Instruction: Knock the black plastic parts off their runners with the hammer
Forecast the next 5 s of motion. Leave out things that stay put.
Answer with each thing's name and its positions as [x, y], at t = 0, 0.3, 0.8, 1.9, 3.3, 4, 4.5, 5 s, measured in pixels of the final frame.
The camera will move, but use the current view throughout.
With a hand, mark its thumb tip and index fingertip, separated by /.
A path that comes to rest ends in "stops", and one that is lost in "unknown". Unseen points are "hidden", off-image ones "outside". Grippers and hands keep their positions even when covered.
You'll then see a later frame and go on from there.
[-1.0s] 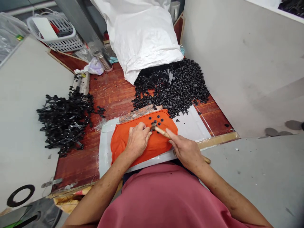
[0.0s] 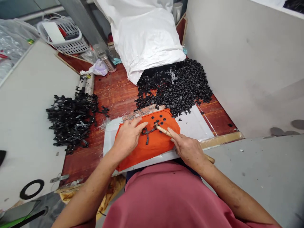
wooden-handled hammer: [168, 133] [167, 132] [180, 135] [175, 134] [181, 132] stops
black plastic runner: [148, 134] [149, 134] [152, 129] [154, 128] hidden hidden hidden hidden
black plastic runner: hidden hidden hidden hidden hidden [148, 93] [135, 110] [138, 124]
left hand: [141, 129]/[147, 125] [146, 139]/[152, 138] [152, 130]/[151, 136] [157, 132]/[154, 135] [83, 107]/[80, 105] [147, 97]/[150, 94] [137, 103]/[142, 105] [140, 119]/[142, 125]
right hand: [174, 140]/[168, 129] [174, 139]/[167, 127] [188, 143]/[183, 132] [184, 144]/[178, 131] [188, 141]/[183, 131] stops

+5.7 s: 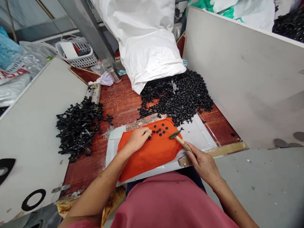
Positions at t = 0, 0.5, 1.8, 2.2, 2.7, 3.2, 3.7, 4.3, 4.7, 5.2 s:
wooden-handled hammer: [183, 143] [183, 143] [172, 132] [169, 134] [170, 133] [176, 131] [180, 148] stops
black plastic runner: [151, 134] [154, 131] [153, 133] [153, 135] [148, 138] [142, 124] [152, 141] [152, 135] [154, 135] [155, 135]
left hand: [150, 130]/[149, 137] [154, 130]/[152, 136] [153, 131]/[151, 137] [151, 132]/[154, 132] [147, 141]/[147, 142] [143, 124]/[142, 126] [155, 132]/[152, 139] [157, 135]/[155, 140] [159, 136]/[156, 141] [159, 136]/[158, 141]
right hand: [189, 151]/[185, 142] [189, 152]/[185, 142] [178, 142]/[172, 129] [177, 141]/[170, 130] [177, 140]/[170, 130] [184, 140]/[178, 129] [190, 158]/[183, 145] stops

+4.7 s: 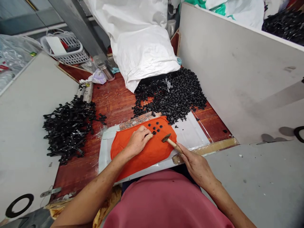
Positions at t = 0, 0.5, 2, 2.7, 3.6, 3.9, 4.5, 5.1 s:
wooden-handled hammer: [175, 146] [174, 146] [169, 132] [169, 131] [168, 133] [164, 135] [175, 135] [175, 142]
black plastic runner: [148, 134] [149, 133] [148, 135] [156, 142] [155, 135] [155, 139] [143, 129] [148, 129]
left hand: [152, 134]/[150, 140] [153, 134]/[152, 140] [152, 141]/[152, 131] [153, 140]/[156, 142] [152, 132]/[153, 130] [153, 134]/[156, 130] [141, 122]/[141, 125] [145, 123]/[146, 126]
right hand: [183, 155]/[177, 143] [184, 155]/[177, 143] [169, 140]/[165, 129] [162, 144]/[163, 141] [167, 141]/[164, 139] [160, 144]/[160, 144] [177, 145]/[173, 144] [181, 150]/[176, 145]

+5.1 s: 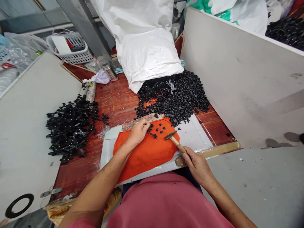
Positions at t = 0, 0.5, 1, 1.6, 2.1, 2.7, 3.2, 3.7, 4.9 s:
wooden-handled hammer: [178, 144] [175, 135] [169, 130] [162, 127] [164, 124] [177, 126] [187, 136] stops
left hand: [149, 124]/[149, 127] [149, 124]/[149, 127] [149, 125]/[150, 127] [148, 126]/[150, 126] [148, 127]/[150, 127] [146, 127]/[148, 124] [53, 96]/[40, 87] [154, 93]/[159, 80] [141, 94]/[143, 95]
right hand: [184, 153]/[179, 147] [181, 143]/[176, 134] [177, 138]/[171, 127] [170, 134]/[165, 123] [170, 133]/[164, 121] [182, 134]/[177, 123] [191, 144]/[187, 136] stops

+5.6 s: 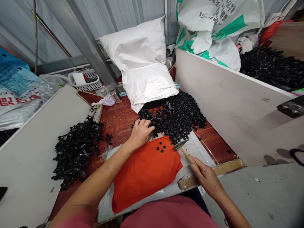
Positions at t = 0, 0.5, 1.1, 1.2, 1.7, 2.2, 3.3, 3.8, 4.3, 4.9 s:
wooden-handled hammer: [189, 157] [188, 156] [188, 156] [189, 156] [194, 155] [171, 159] [184, 162] stops
black plastic runner: hidden [131, 119] [131, 130] [131, 132] [146, 152] [158, 168] [157, 151] stops
left hand: [148, 131]/[154, 130] [130, 112]/[129, 116] [128, 137]/[131, 136] [127, 134]/[129, 134] [144, 155]/[140, 151] [157, 169]/[155, 169] [154, 147]/[150, 153] stops
right hand: [191, 165]/[186, 157] [191, 165]/[186, 157] [191, 165]/[186, 156] [191, 165]/[187, 156] [192, 163]/[190, 160] [169, 169]/[168, 169] [190, 174]/[185, 163] stops

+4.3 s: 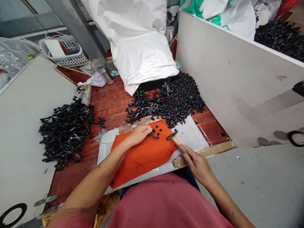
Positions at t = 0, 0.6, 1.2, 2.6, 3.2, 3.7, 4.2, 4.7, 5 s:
wooden-handled hammer: [179, 144] [179, 144] [179, 144] [170, 131] [176, 130] [181, 141] [178, 142] [170, 137] [170, 138]
right hand: [185, 154]/[180, 145] [185, 154]/[180, 145] [185, 154]/[180, 145] [175, 140]/[170, 128] [177, 139]/[173, 133] [184, 151]/[180, 144] [183, 151]/[179, 141] [178, 146]/[172, 134] [176, 146]/[171, 134]

